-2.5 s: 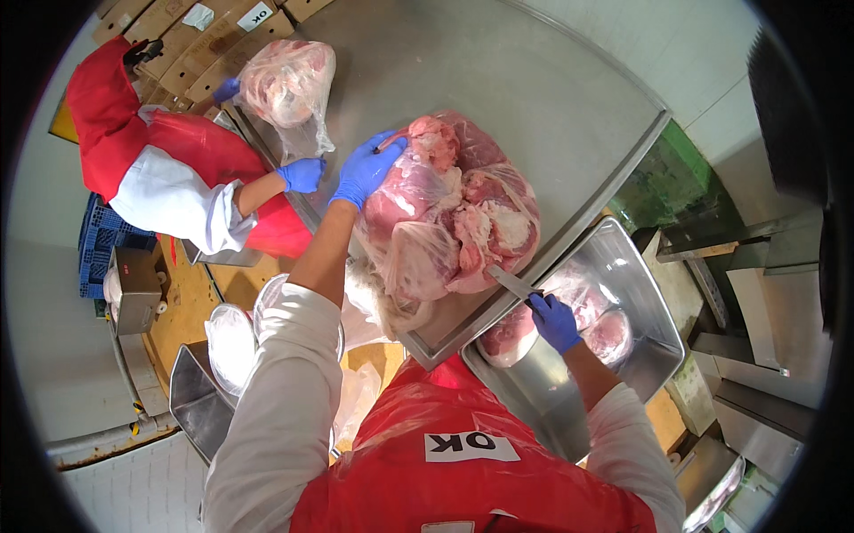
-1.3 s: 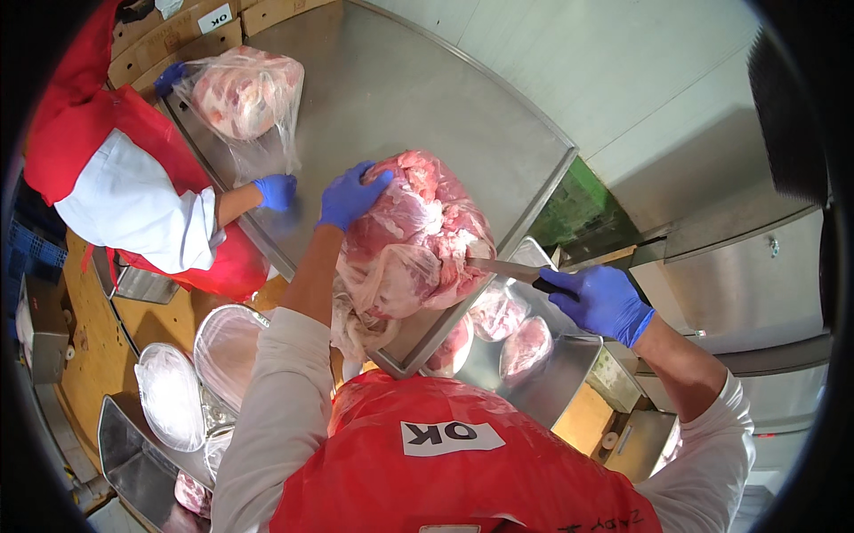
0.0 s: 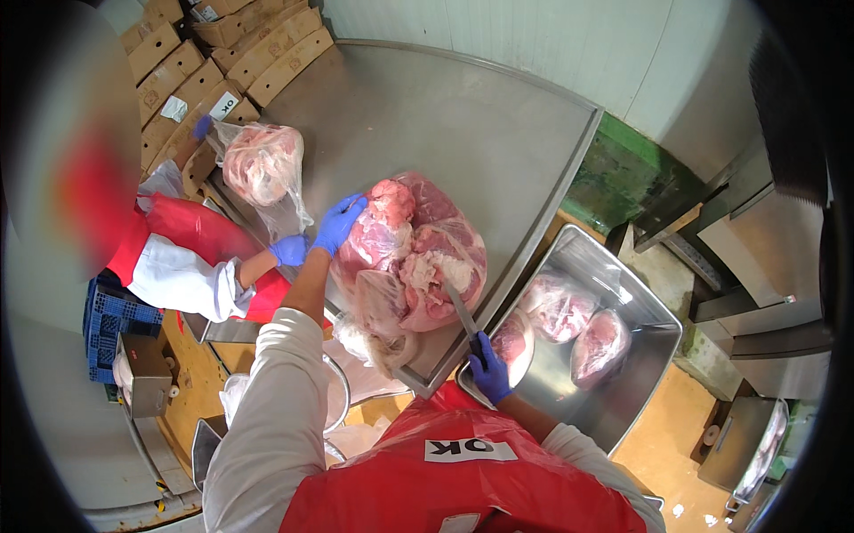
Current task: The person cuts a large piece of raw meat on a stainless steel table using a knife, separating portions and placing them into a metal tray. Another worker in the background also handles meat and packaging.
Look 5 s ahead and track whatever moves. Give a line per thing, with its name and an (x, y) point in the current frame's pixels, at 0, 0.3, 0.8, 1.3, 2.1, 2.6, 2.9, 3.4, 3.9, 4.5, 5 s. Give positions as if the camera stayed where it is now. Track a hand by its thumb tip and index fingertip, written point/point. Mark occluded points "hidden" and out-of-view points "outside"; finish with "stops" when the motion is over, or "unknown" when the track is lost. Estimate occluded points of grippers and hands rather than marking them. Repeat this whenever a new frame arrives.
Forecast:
black-handled knife: (466, 320) (502, 323) (484, 282) (477, 285) (469, 324) (470, 309) (500, 337) (524, 353) (514, 346) (536, 356) (495, 336)
left hand: (363, 202)/(360, 195) (361, 210)/(356, 204) (373, 205)/(365, 200) (370, 210)/(362, 207) (369, 200)/(367, 204) (370, 202)/(356, 190) (432, 275)/(412, 252) (431, 287)/(429, 272) (453, 270)/(431, 237) (436, 294)/(432, 284) (437, 313)/(438, 302)
right hand: (472, 357)/(481, 331) (517, 367)/(524, 341) (520, 309)/(504, 276) (509, 314)/(492, 286) (477, 351)/(481, 324) (480, 342)/(485, 312) (514, 381)/(524, 351) (542, 396)/(550, 367) (535, 390)/(543, 360) (541, 402)/(557, 374) (521, 381)/(519, 353)

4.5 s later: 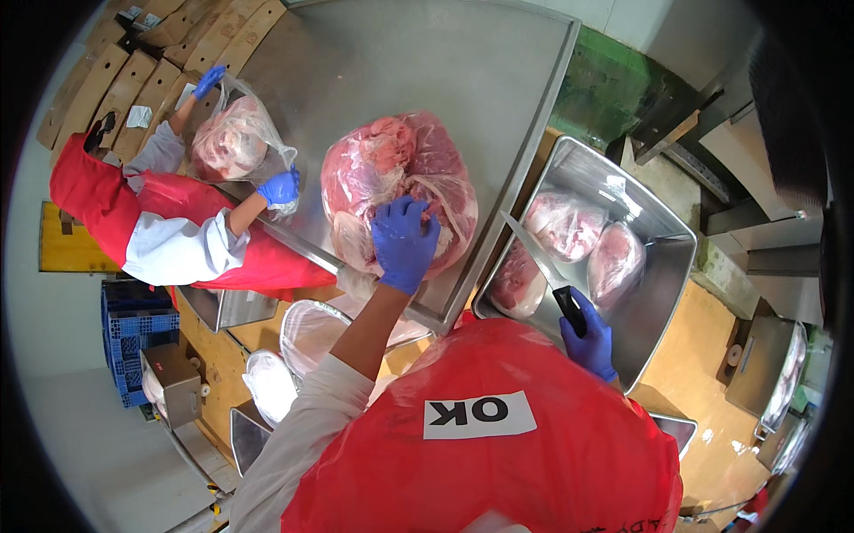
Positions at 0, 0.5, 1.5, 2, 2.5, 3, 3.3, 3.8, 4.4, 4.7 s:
black-handled knife: (548, 272) (500, 252) (461, 206) (468, 225) (460, 205) (455, 224) (466, 227) (551, 265) (537, 273) (528, 260)
left hand: (430, 218)/(424, 208) (435, 238)/(433, 225) (425, 242)/(421, 230) (416, 237)/(412, 227) (423, 232)/(419, 223) (418, 232)/(414, 222) (414, 231)/(407, 224) (402, 205)/(390, 208) (420, 195)/(401, 201) (409, 216)/(396, 209)
right hand: (562, 321)/(574, 289) (536, 298)/(529, 267) (503, 240)/(486, 214) (492, 273)/(495, 240) (493, 235)/(484, 222) (475, 267)/(479, 234) (493, 262)/(489, 238) (565, 307)/(569, 281) (556, 316)/(558, 288) (552, 307)/(555, 275)

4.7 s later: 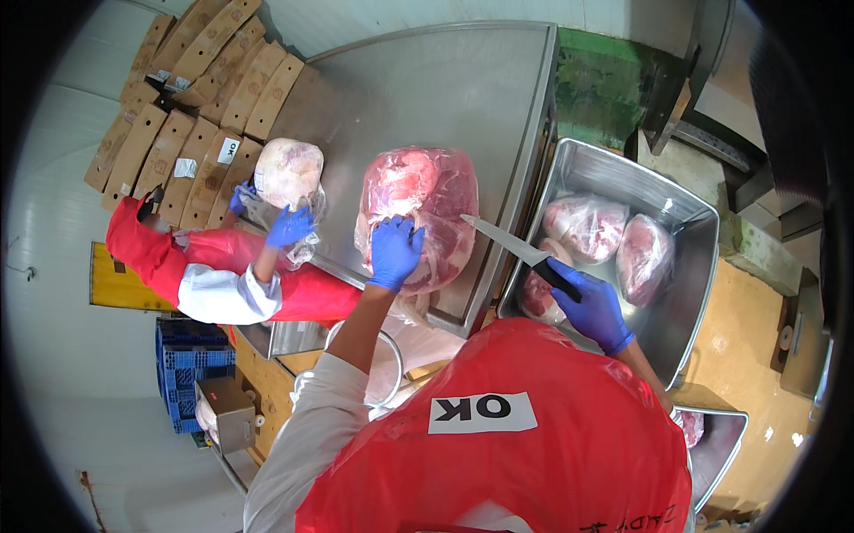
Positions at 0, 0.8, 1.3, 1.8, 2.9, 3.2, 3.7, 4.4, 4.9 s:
black-handled knife: (526, 253) (521, 268) (520, 272) (512, 274) (551, 271) (543, 259) (481, 212) (487, 214) (469, 225)
left hand: (422, 231)/(411, 226) (408, 218)/(409, 221) (411, 214)/(412, 221) (412, 224)/(403, 228) (406, 214)/(398, 214) (415, 220)/(414, 223) (415, 230)/(413, 234) (410, 232)/(409, 232) (402, 229)/(406, 231)
right hand: (556, 295)/(554, 264) (551, 302)/(546, 275) (550, 304)/(544, 279) (546, 303)/(536, 279) (570, 310)/(570, 279) (571, 304)/(573, 265) (518, 232)/(504, 209) (524, 236)/(509, 211) (491, 247)/(487, 222)

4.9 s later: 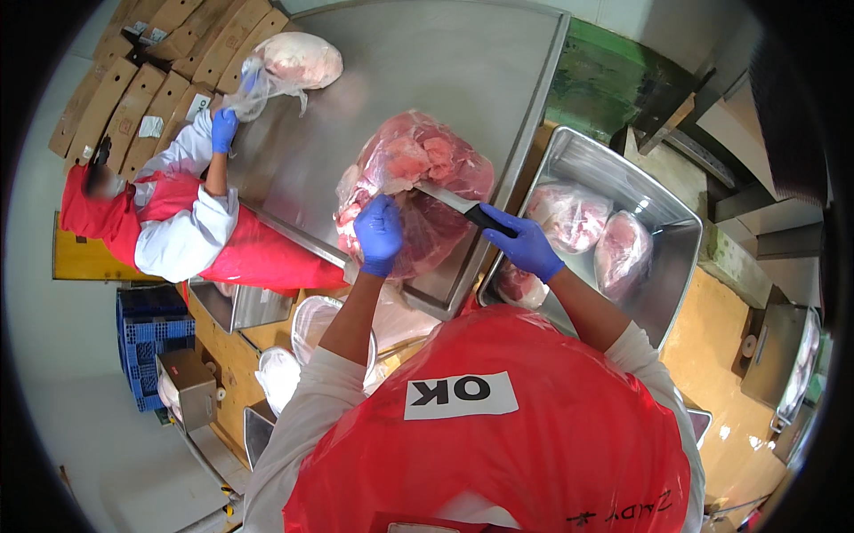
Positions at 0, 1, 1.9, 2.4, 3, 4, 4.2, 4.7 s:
black-handled knife: (464, 208) (469, 212) (472, 230) (477, 219) (489, 212) (501, 193) (505, 186) (499, 274)
large piece of raw meat in plastic wrap: (415, 192) (412, 193) (409, 196) (400, 201) (397, 201) (382, 210) (379, 214) (398, 205)
left hand: (389, 206)/(393, 208) (422, 236)/(420, 226) (378, 232)/(344, 211) (371, 251)/(359, 241) (368, 228)/(365, 219) (376, 223)/(382, 232) (377, 220)/(381, 231) (362, 162)/(341, 144)
right hand: (487, 235)/(484, 207) (499, 243)/(494, 213) (517, 264)/(505, 233) (516, 251)/(503, 218) (519, 235)/(511, 206) (527, 218)/(526, 188) (525, 212)/(524, 182) (546, 314)/(532, 279)

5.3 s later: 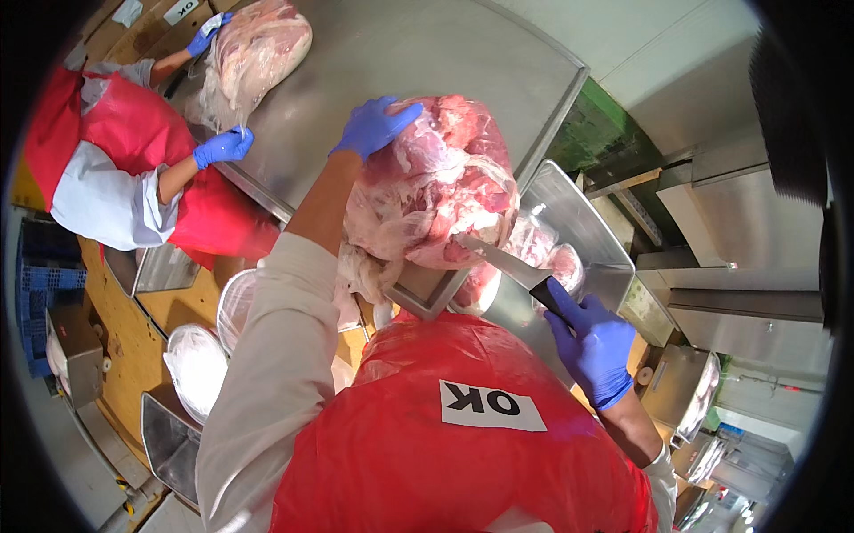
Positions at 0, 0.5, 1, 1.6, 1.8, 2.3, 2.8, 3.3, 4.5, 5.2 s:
black-handled knife: (523, 273) (527, 256) (529, 238) (533, 248) (555, 267) (525, 291) (537, 279) (536, 260) (576, 244) (556, 228)
large piece of raw meat in plastic wrap: (432, 184) (431, 182) (429, 180) (432, 184) (435, 189) (449, 195) (453, 193) (455, 194) (451, 186) (447, 189)
left hand: (420, 113)/(399, 105) (400, 130)/(365, 119) (393, 127)/(362, 117) (367, 151)/(334, 144) (365, 171)/(330, 165) (459, 253)/(448, 234) (465, 260)/(461, 249) (431, 154)/(424, 120) (483, 170)/(490, 121) (497, 143)/(480, 116)
right hand: (552, 319)/(554, 285) (557, 295)/(552, 260) (547, 257)/(547, 235) (558, 280)/(565, 273) (561, 303)/(569, 296) (539, 326)/(548, 314) (544, 317)/(548, 301) (544, 291)/(546, 278) (586, 280)/(589, 268) (570, 267)/(566, 246)

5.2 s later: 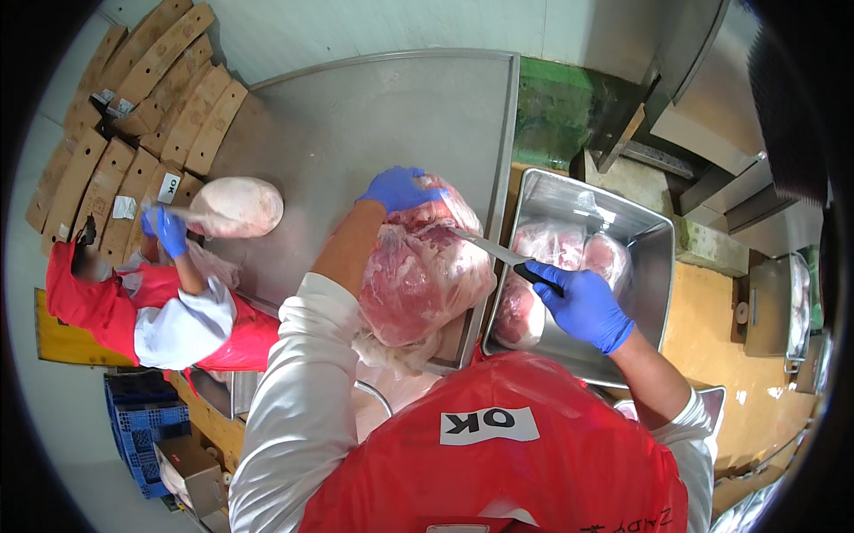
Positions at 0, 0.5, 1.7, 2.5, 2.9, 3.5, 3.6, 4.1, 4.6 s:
black-handled knife: (510, 259) (501, 222) (509, 256) (485, 216) (476, 262) (460, 261) (456, 263) stops
left hand: (443, 198)/(425, 176) (395, 223)/(382, 201) (387, 219)/(364, 208) (388, 224)/(362, 213) (384, 226)/(354, 216) (423, 191)/(408, 183) (426, 189)/(412, 188) (422, 183)/(427, 190) (447, 203)/(440, 203)
right hand: (540, 289)/(530, 270) (534, 228)/(524, 224) (541, 292)/(534, 264) (523, 230)/(507, 216) (492, 295)/(490, 268) (475, 299)/(476, 273) (472, 301)/(473, 275) (469, 307)/(467, 281) (477, 307)/(473, 282)

